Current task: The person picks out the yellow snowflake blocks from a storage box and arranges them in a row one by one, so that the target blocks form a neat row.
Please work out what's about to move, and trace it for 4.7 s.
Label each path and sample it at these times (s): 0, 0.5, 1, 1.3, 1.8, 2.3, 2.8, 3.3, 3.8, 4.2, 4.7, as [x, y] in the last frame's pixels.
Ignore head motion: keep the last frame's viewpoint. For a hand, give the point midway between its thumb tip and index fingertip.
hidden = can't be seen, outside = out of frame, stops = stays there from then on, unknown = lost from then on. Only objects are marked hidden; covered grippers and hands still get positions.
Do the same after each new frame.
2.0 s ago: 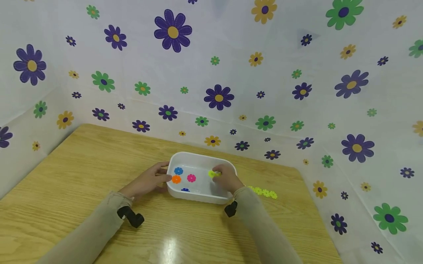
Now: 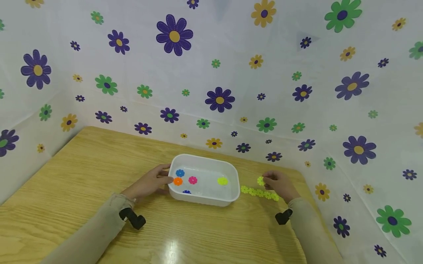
yellow snowflake block: [261, 180] [282, 196] stops
yellow snowflake block: [223, 181] [223, 181] [223, 181] [223, 181] [223, 181] [223, 181] [223, 181] [218, 180] [214, 180] [211, 181] [209, 181]
right hand: [263, 177] [284, 191] [283, 194] [283, 194] [284, 190] [270, 179] [236, 168] [216, 171] [214, 180] stops

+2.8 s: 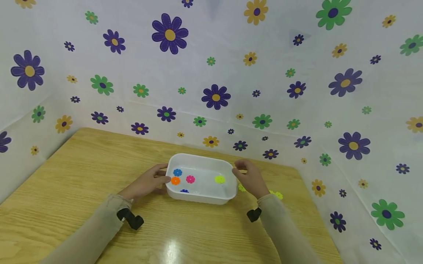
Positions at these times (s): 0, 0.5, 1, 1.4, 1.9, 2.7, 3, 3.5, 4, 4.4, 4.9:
yellow snowflake block: [220, 179] [216, 178] [212, 178] [209, 180] [207, 179] [231, 167] [254, 173] [284, 187] [286, 192] stops
right hand: [234, 165] [214, 169] [212, 178] [210, 178] [209, 177] [234, 165] [256, 170] [284, 183] [287, 188] stops

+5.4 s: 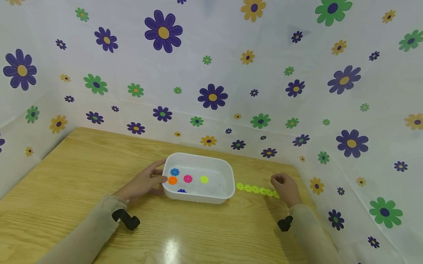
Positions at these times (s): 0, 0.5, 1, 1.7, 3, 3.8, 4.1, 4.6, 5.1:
yellow snowflake block: [204, 180] [204, 180] [204, 180] [203, 179] [201, 179] [227, 175] [257, 176] [293, 193] [292, 196]
right hand: [271, 177] [235, 169] [207, 176] [204, 178] [203, 175] [229, 171] [258, 173] [294, 189] [293, 191]

